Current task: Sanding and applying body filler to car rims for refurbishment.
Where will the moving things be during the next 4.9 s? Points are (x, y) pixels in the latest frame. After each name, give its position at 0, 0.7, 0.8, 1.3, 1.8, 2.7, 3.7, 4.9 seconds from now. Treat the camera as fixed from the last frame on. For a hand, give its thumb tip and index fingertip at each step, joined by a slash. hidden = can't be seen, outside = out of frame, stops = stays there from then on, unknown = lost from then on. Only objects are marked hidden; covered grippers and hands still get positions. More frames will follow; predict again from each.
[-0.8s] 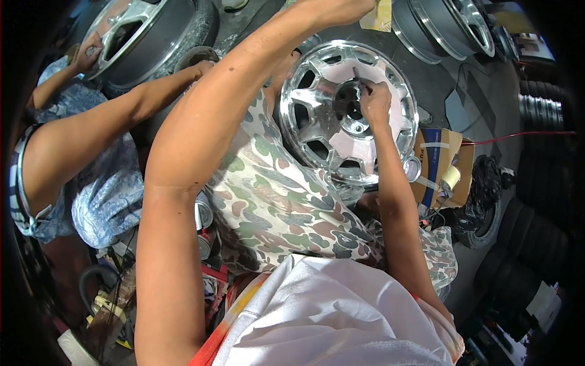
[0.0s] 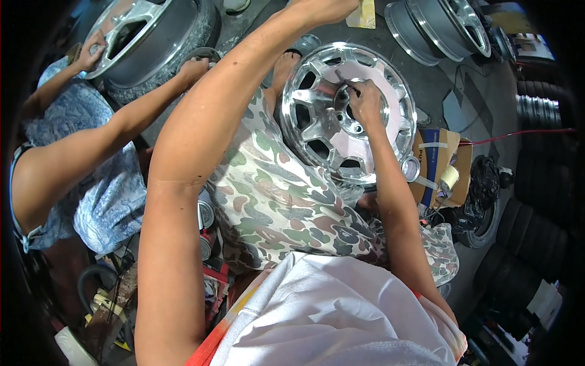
chrome car rim with pink filler: (349, 111) (349, 111) (349, 111) (349, 111) (349, 111) (372, 106) stops
yellow filler mixing card: (363, 14) (359, 14) (350, 12) (344, 35) (304, 61) (304, 87) (399, 92) (348, 93)
thin filler spreader blade: (346, 81) (346, 82) (345, 79) (471, 129) (400, 167) (432, 105) (459, 111) (421, 128)
left hand: outside outside outside (349, 23)/(343, 21) (308, 51)/(302, 53) (296, 81)/(296, 79) (400, 80)/(400, 71) (349, 84)/(353, 74)
right hand: (350, 90)/(348, 82) (352, 87)/(350, 80) (356, 89)/(355, 83) (472, 141)/(474, 141) (408, 162)/(401, 162) (430, 106)/(431, 106) (462, 122)/(461, 119) (420, 121)/(425, 94)

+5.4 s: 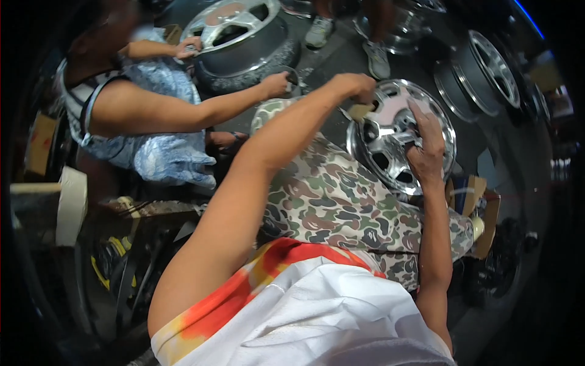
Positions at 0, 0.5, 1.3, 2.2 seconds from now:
yellow filler mixing card: (360, 111) (362, 114) hidden (340, 162)
thin filler spreader blade: (411, 135) (435, 142) (492, 229) hidden
crumpled gray rag: (388, 197) (388, 197) (388, 197) (375, 204)
left hand: (366, 104)/(365, 99) (368, 105)/(367, 103) (358, 195)/(358, 195) (369, 195)/(363, 193)
right hand: (418, 138)/(414, 98) (438, 149)/(441, 114) (486, 232)/(489, 223) (388, 213)/(385, 209)

